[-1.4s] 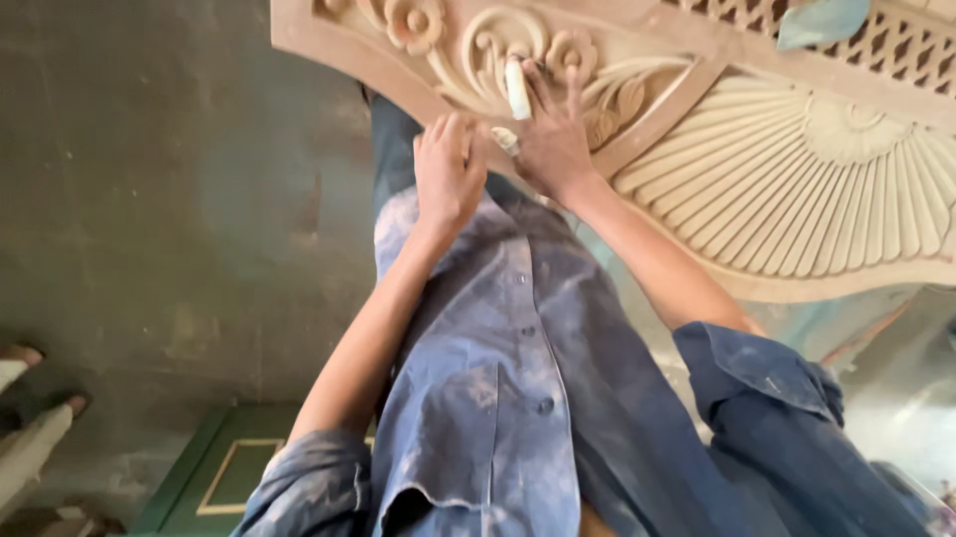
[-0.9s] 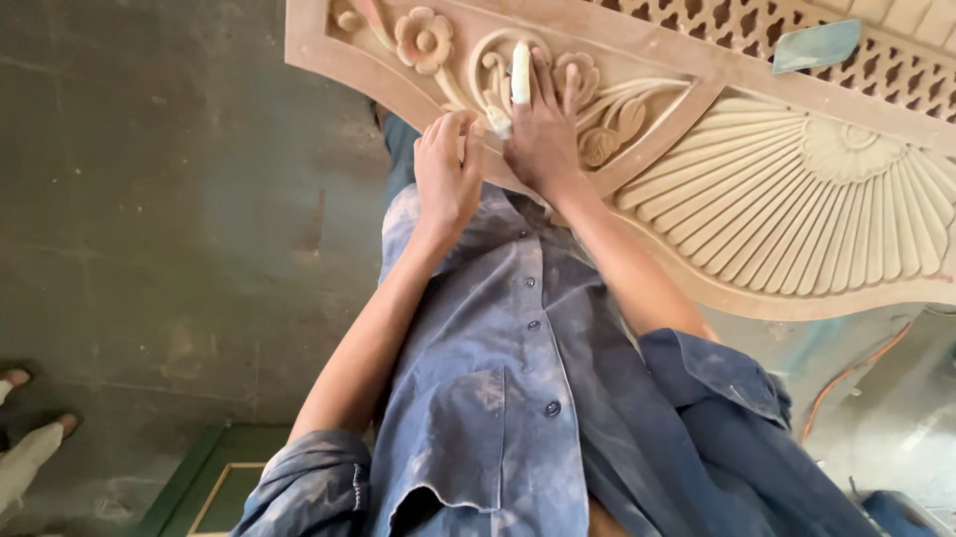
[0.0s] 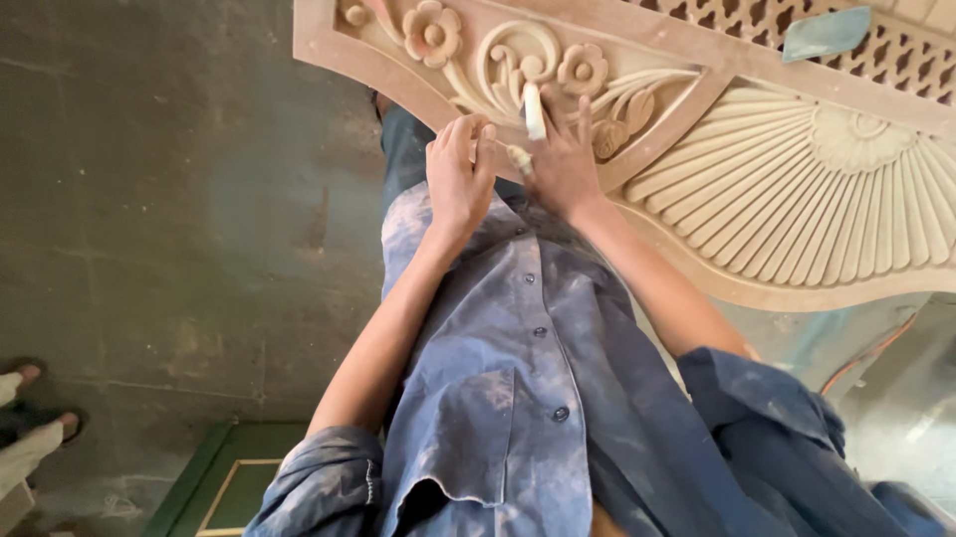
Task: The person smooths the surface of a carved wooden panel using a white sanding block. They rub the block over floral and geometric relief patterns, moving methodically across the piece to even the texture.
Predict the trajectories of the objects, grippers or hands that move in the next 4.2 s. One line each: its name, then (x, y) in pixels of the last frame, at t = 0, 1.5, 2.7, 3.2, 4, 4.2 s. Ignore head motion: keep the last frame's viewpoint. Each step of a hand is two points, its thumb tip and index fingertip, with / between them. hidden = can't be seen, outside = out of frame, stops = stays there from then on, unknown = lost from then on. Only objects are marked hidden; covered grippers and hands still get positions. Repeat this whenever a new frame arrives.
left hand: (487, 132)/(485, 120) (497, 88)/(478, 91) (490, 82)/(503, 66) (498, 99)/(493, 100) (488, 33)/(479, 35) (470, 28)/(468, 20)
right hand: (503, 139)/(519, 94) (559, 138)/(577, 108) (539, 143)/(562, 107) (537, 141)/(562, 105) (528, 142)/(557, 107) (526, 141)/(557, 104)

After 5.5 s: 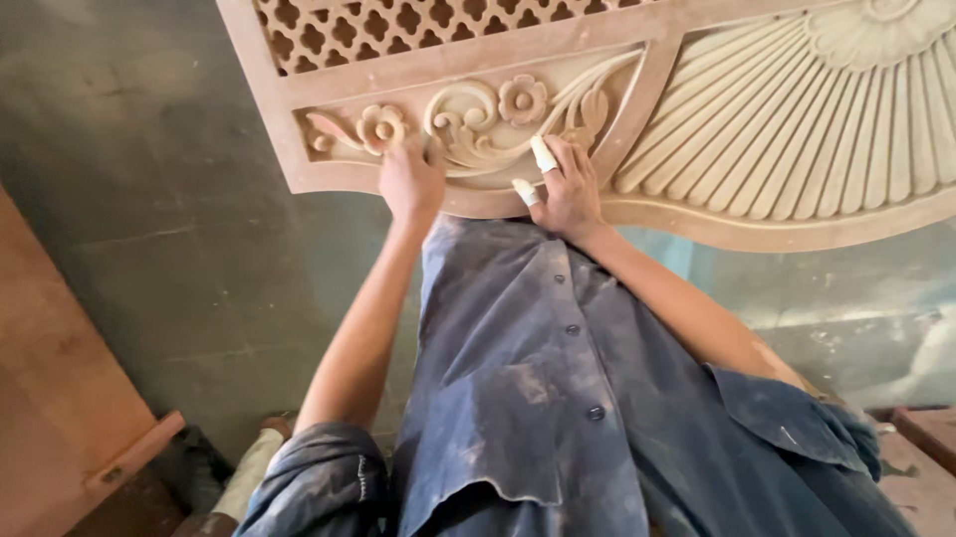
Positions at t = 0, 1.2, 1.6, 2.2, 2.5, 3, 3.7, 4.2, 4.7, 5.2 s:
small folded gray sandpaper piece: hidden (442, 136) (440, 127) (412, 146) (410, 117) hidden hidden (496, 165) (513, 147) (509, 140)
left hand: (437, 137)/(428, 148) (440, 137)/(430, 149) (438, 133)/(430, 144) (424, 133)/(417, 145) (421, 118)/(408, 120) (431, 110)/(418, 114) (444, 134)/(432, 121) (465, 186)/(478, 142) (520, 186)/(519, 139) (526, 170)/(511, 130)
right hand: (520, 180)/(537, 136) (523, 181)/(536, 139) (522, 179)/(534, 138) (522, 174)/(532, 133) (518, 172)/(531, 133) (516, 173)/(529, 130) (514, 170)/(530, 128) (520, 166)/(528, 128) (587, 155)/(603, 122) (663, 190)/(687, 161)

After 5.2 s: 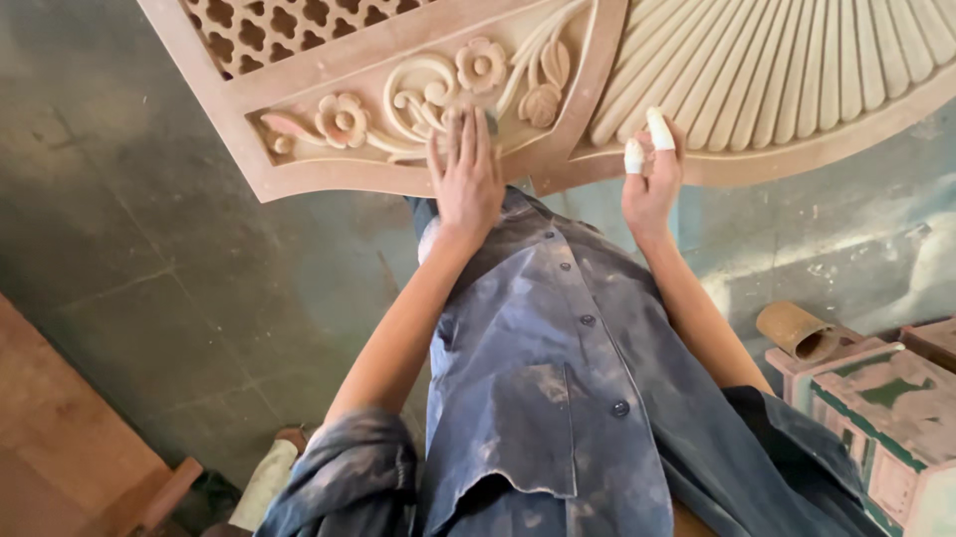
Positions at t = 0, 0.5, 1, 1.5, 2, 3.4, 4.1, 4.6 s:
small folded gray sandpaper piece: (476, 121) (511, 114) (544, 53) (550, 19) (548, 3) hidden (530, 3) (539, 84)
left hand: (498, 148)/(477, 110) (507, 127)/(503, 115) (536, 78)/(540, 82) (501, 58)/(496, 45) (505, 59)/(500, 49) (501, 54)/(495, 43) (502, 63)/(499, 54) (540, 78)/(536, 83)
right hand: (636, 147)/(655, 114) (581, 118)/(589, 79) (540, 53)/(550, 16) (539, 20)/outside (558, 22)/outside (531, 13)/outside (546, 31)/outside (550, 89)/(559, 53)

